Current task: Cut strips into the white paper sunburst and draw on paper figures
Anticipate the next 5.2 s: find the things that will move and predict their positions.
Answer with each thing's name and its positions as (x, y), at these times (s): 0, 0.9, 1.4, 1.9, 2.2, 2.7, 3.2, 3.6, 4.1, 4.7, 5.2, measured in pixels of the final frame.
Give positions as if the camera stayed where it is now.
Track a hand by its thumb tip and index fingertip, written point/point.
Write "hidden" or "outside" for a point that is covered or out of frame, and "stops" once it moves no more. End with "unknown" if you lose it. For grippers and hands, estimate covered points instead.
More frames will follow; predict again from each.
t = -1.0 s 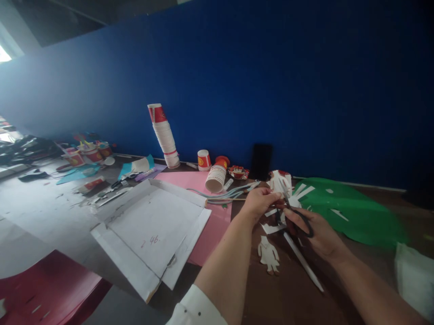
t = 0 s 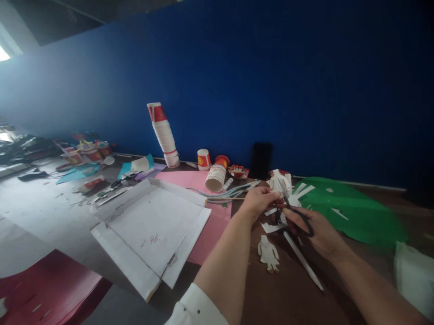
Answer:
right hand: (281, 209)/(289, 226) (281, 211)/(280, 220) (279, 213)/(279, 219) (280, 212)/(275, 213) (279, 212)/(275, 214) (280, 213)/(274, 212) (278, 212)/(274, 212) (279, 212)/(274, 212) (280, 211)/(276, 214) (278, 214)/(275, 211) (280, 211)/(287, 227)

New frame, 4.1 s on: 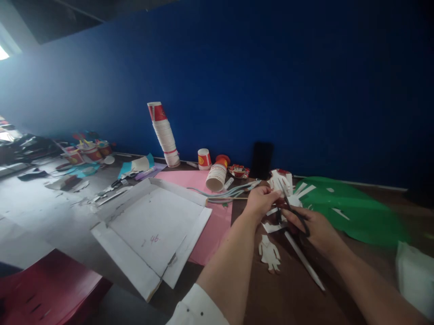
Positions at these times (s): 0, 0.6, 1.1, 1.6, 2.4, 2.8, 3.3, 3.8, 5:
right hand: (281, 211)/(277, 214) (279, 214)/(276, 211) (282, 210)/(288, 227) (282, 210)/(285, 223) (284, 207)/(290, 225) (284, 207)/(290, 224) (284, 208)/(294, 226) (285, 206)/(294, 224) (283, 209)/(289, 221)

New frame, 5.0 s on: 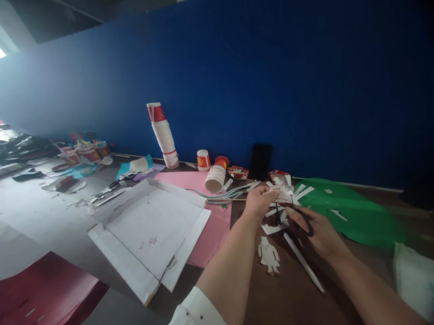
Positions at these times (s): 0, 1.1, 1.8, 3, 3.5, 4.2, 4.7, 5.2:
black-handled scissors: (288, 205) (291, 206) (291, 209) hidden (315, 201) (311, 202) (316, 201) (325, 200)
white paper figure cutout: (281, 191) (287, 196) (289, 198) (285, 195) (295, 217) (294, 219) (295, 216) (292, 214)
left hand: (280, 189)/(272, 195) (285, 194)/(278, 199) (284, 193)/(281, 198) (281, 195)/(279, 195) (292, 210)/(288, 216) (293, 209)/(290, 217) (291, 208)/(289, 213) (288, 206)/(288, 210)
right hand: (282, 211)/(288, 223) (285, 208)/(291, 222) (283, 210)/(295, 228) unknown

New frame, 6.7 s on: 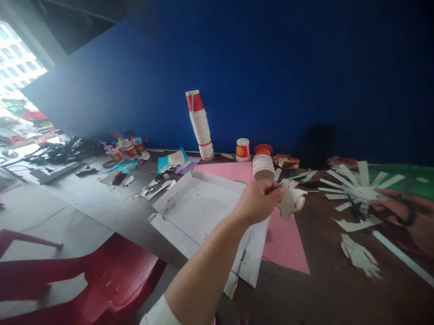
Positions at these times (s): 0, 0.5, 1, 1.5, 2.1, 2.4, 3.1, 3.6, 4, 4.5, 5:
black-handled scissors: hidden hidden hidden (391, 201) (423, 200) (416, 203) (405, 207) (401, 203) (394, 204) (395, 204) (411, 204)
white paper figure cutout: (291, 200) (280, 199) (279, 200) (328, 201) (373, 206) (373, 208) (364, 203) (359, 193) (343, 186) (345, 187) (373, 196)
left hand: (283, 189)/(284, 194) (272, 190)/(275, 195) (270, 193)/(273, 198) (323, 197)/(325, 195) (376, 207)/(365, 203) (382, 208)/(363, 203) (360, 193)/(334, 183) (378, 199)/(360, 199) (365, 193)/(346, 192) (358, 195)/(344, 193) (386, 207)/(369, 204)

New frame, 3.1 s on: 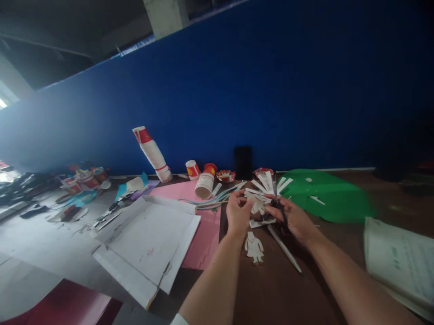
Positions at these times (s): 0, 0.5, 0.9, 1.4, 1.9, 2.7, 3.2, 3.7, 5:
black-handled scissors: (277, 204) (276, 201) (272, 203) (272, 203) (279, 201) (276, 202) (297, 203) (296, 201) (274, 204)
white paper figure cutout: (258, 205) (256, 197) (246, 194) (249, 194) (262, 198) (254, 194) (242, 192) (244, 194) (243, 195)
left hand: (254, 198)/(244, 192) (263, 201)/(259, 201) (255, 197)/(250, 198) (254, 199)/(251, 198) (267, 206)/(263, 205) (256, 198)/(254, 201) (245, 196)/(244, 199) (243, 200)/(245, 200) (243, 200)/(245, 200)
right hand: (264, 207)/(262, 195) (264, 205)/(265, 195) (263, 204)/(262, 199) (262, 203)/(262, 199) (265, 202)/(266, 192) (262, 203)/(263, 195) (285, 200)/(298, 191) (290, 206)/(299, 202) (266, 208)/(269, 201)

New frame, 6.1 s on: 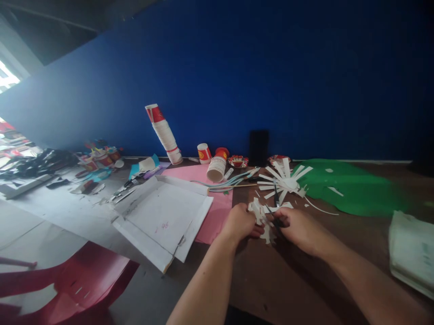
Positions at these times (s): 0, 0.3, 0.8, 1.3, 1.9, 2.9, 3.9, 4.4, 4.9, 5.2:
black-handled scissors: (275, 217) (276, 215) (287, 193) (286, 196) (286, 195) (293, 193) (289, 196) (283, 201) (283, 200) (300, 203)
white paper figure cutout: (258, 212) (259, 212) (263, 181) (263, 180) (262, 179) (259, 178) (257, 177) (259, 176) (264, 177) (259, 176)
left hand: (258, 214)/(258, 214) (258, 214)/(259, 213) (261, 187)/(263, 191) (267, 182)/(262, 187) (267, 183)/(262, 185) (263, 183)/(259, 185) (263, 181)/(259, 184) (266, 179)/(260, 183) (270, 181)/(264, 184) (266, 180)/(260, 183)
right hand: (277, 226)/(272, 224) (273, 224)/(272, 221) (283, 197)/(282, 196) (280, 207)/(277, 200) (280, 204)/(278, 200) (286, 199)/(284, 198) (284, 201)/(280, 200) (277, 212)/(274, 206) (278, 212)/(273, 205) (293, 203)/(294, 199)

